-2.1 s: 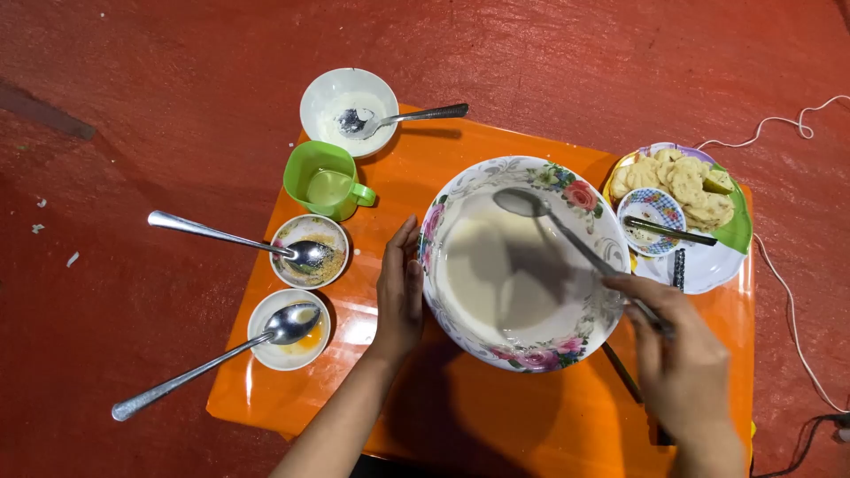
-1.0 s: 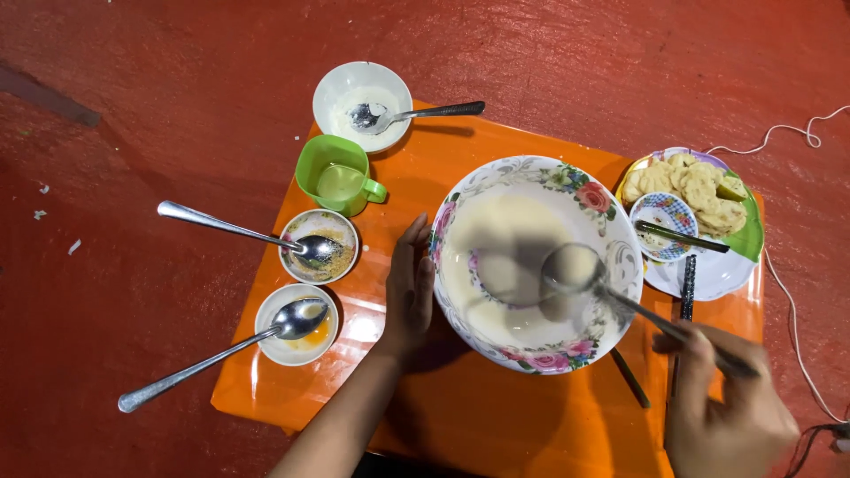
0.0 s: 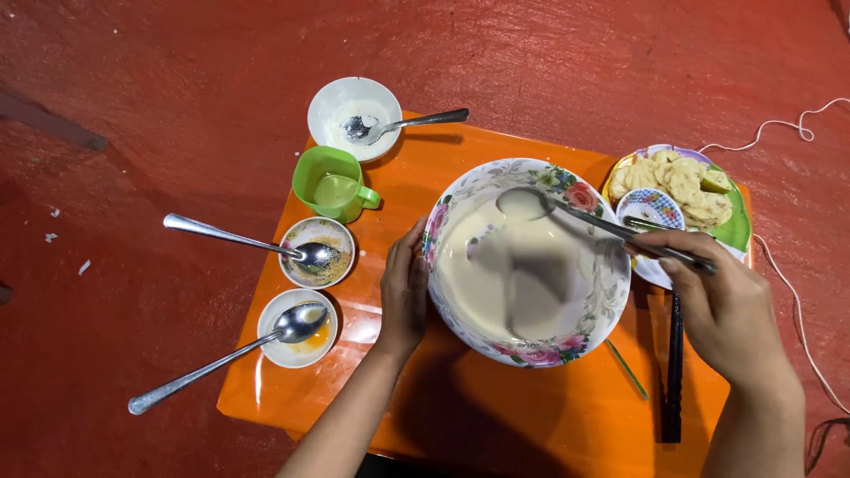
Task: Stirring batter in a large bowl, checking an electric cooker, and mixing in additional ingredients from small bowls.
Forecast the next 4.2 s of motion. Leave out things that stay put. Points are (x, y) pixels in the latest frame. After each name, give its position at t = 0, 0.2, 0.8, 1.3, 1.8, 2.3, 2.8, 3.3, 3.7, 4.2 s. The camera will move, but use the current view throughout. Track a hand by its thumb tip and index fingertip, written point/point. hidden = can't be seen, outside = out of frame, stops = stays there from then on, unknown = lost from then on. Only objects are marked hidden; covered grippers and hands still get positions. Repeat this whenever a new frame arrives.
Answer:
metal ladle: (591, 222) (627, 263) (592, 262) (592, 280) (544, 303) (565, 279) (557, 302) (560, 289) (570, 300) (581, 299)
right hand: (671, 256)/(647, 240) (724, 287)/(694, 274) (670, 295)/(657, 283) (665, 355)/(658, 333) (648, 310)/(621, 309) (638, 313)/(619, 302) (657, 325)/(622, 317) (656, 321)/(626, 312) (673, 314)/(638, 310) (658, 366)/(641, 344)

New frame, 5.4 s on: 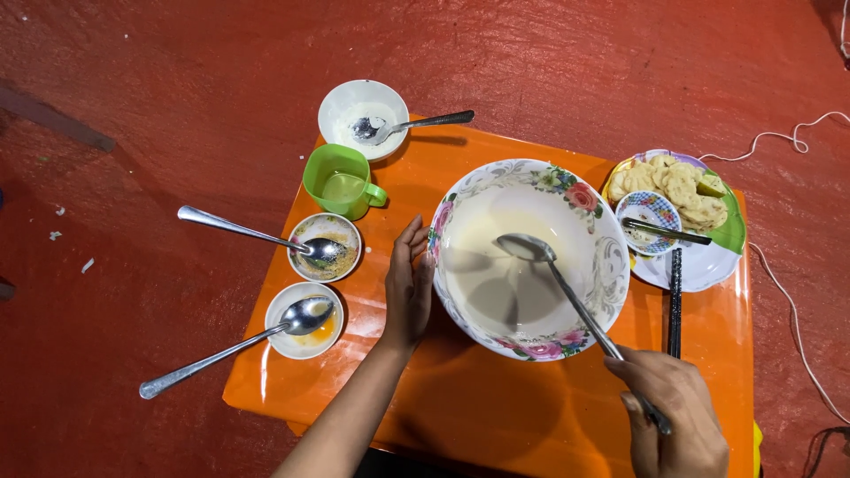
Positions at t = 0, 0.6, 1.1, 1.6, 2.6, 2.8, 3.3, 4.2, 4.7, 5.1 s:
metal ladle: (575, 303) (571, 315) (573, 307) (573, 326) (629, 356) stops
yellow electric cooker lid: hidden hidden hidden (748, 477) (748, 477) (748, 477) (748, 477) outside outside outside
thin bamboo stick: (619, 361) (619, 361) (619, 361) (619, 361) (646, 429) (647, 463) outside outside outside outside
left hand: (426, 255)/(417, 218) (428, 256)/(416, 219) (429, 256)/(417, 219) (442, 271)/(431, 234) (478, 460)/(491, 447) outside outside outside outside outside
right hand: (626, 397)/(616, 363) (616, 402)/(606, 372) (627, 393)/(619, 366) (690, 412)/(695, 383) outside/(709, 473) outside outside outside outside outside

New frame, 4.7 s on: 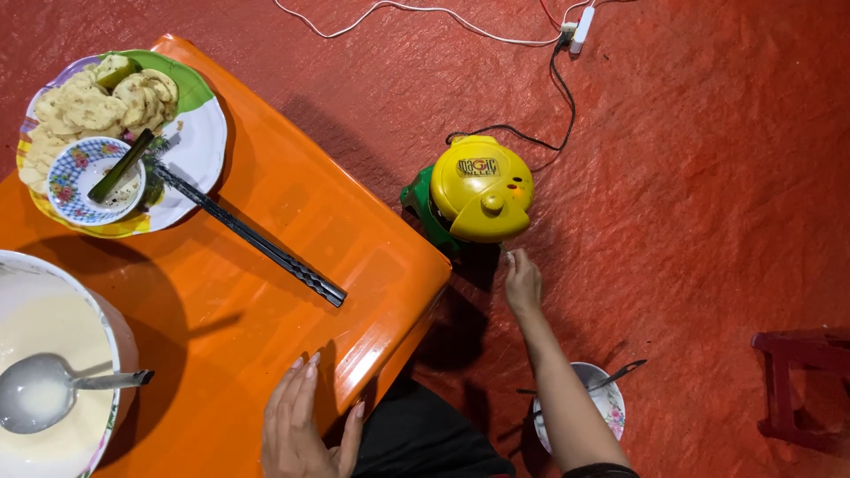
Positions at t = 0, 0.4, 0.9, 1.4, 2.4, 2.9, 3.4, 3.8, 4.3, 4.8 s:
pair of black chopsticks: (247, 231) (247, 231) (247, 231) (247, 231) (247, 231) (245, 233) (231, 234) (215, 229) (208, 226) (206, 221)
yellow electric cooker lid: (482, 189) (484, 180) (485, 166) (485, 162) (483, 153) (481, 154) (479, 151) (477, 147) (474, 138) (480, 124)
thin bamboo stick: (502, 247) (514, 232) (522, 205) (523, 195) (525, 182) (523, 180) (523, 179) (522, 172) (522, 157) (528, 135)
left hand: (358, 398)/(312, 369) (357, 400)/(310, 372) (356, 402)/(308, 373) (355, 403)/(308, 374) (354, 405)/(305, 373) (296, 283)/(252, 273) (274, 274)/(250, 277) (235, 279)/(220, 285) (222, 279)/(207, 279) (226, 277)/(209, 275)
right hand: (511, 256)/(511, 266) (525, 239)/(526, 249) (532, 212)/(533, 222) (533, 201)/(534, 213) (534, 186)/(534, 199) (534, 185)/(534, 197) (534, 183)/(532, 197) (532, 176)/(533, 183) (531, 162)/(527, 148) (538, 136)/(532, 122)

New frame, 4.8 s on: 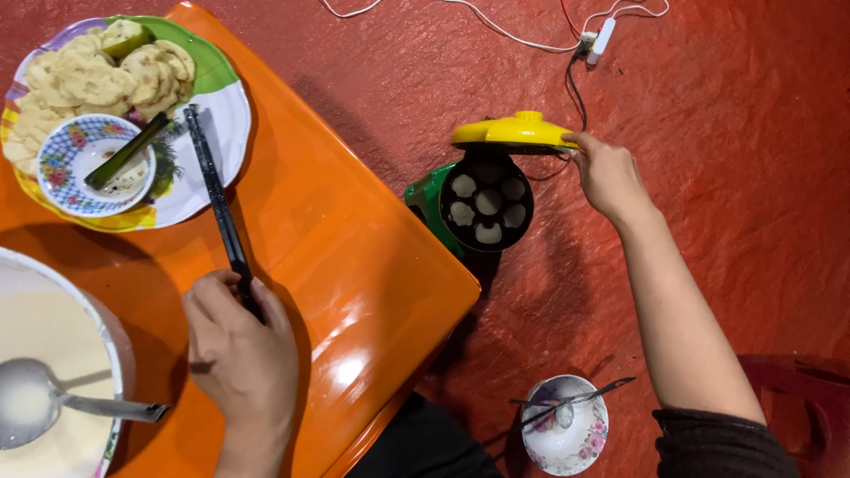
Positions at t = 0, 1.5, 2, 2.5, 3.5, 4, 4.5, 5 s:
yellow electric cooker lid: (515, 134) (514, 108) (512, 103) (513, 105) (513, 106) (514, 113) (515, 141) (491, 198)
thin bamboo stick: (563, 151) (566, 82) (563, 73) (564, 75) (564, 77) (569, 97) (542, 180) (522, 241)
left hand: (247, 286)/(229, 284) (324, 363)/(285, 360) (340, 371)/(294, 366) (344, 363)/(298, 364) stops
right hand: (573, 154)/(567, 138) (586, 78)/(570, 76) (584, 70)/(565, 71) (584, 70)/(565, 70) (583, 74)/(567, 72) (586, 98)/(570, 89) (573, 171)/(565, 154) (539, 272)/(516, 248)

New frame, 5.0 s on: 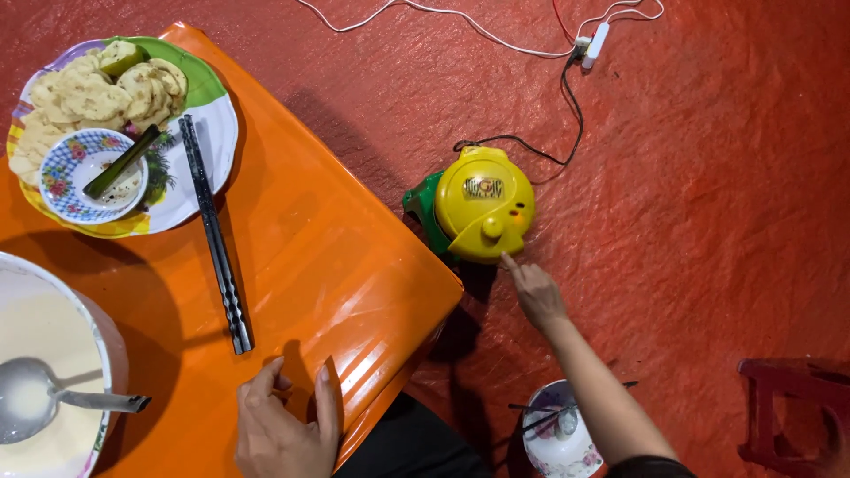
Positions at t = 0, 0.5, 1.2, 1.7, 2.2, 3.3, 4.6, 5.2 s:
thin bamboo stick: (513, 243) (500, 292) (498, 273) (541, 204) (533, 200) (233, 266) hidden hidden
left hand: (320, 359)/(277, 363) (315, 365)/(271, 364) (317, 364)/(272, 362) (312, 364)/(269, 362) (303, 360)/(260, 358) outside outside outside
right hand: (531, 275)/(507, 252) (509, 294)/(507, 294) (506, 273)/(498, 279) (552, 206)/(544, 208) (551, 206)/(545, 211) (268, 252)/(278, 249) (210, 333)/(178, 290) outside

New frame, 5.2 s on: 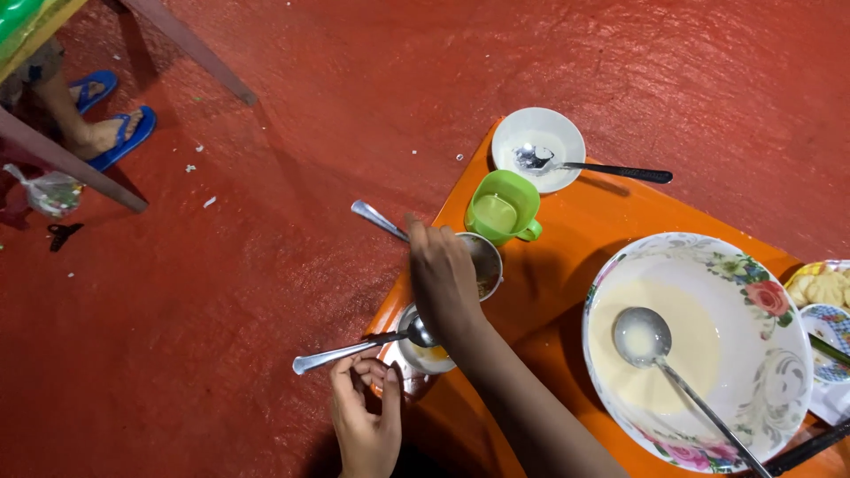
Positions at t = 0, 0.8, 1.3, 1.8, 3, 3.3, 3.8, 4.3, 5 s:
long steel spoon: (402, 234) (525, 295) (590, 321) (704, 407) (601, 352) (764, 402) outside outside outside
small patterned bowl of seasoning: (475, 266) (475, 266) (475, 266) (467, 274) (429, 248) (443, 263) (549, 317) (665, 396) (608, 316)
left hand: (390, 374)/(366, 350) (373, 342)/(377, 331) (249, 296)/(234, 276) (446, 267)/(448, 253) (398, 245)/(410, 230) (412, 257)/(423, 245) (512, 305)/(518, 281) (633, 374)/(639, 349) (569, 303)/(575, 271)
right hand: (430, 251)/(410, 217) (503, 279)/(504, 284) (594, 311)/(581, 327) (758, 418)/(746, 427) (627, 372)/(622, 393) (802, 456)/(742, 419) outside outside outside

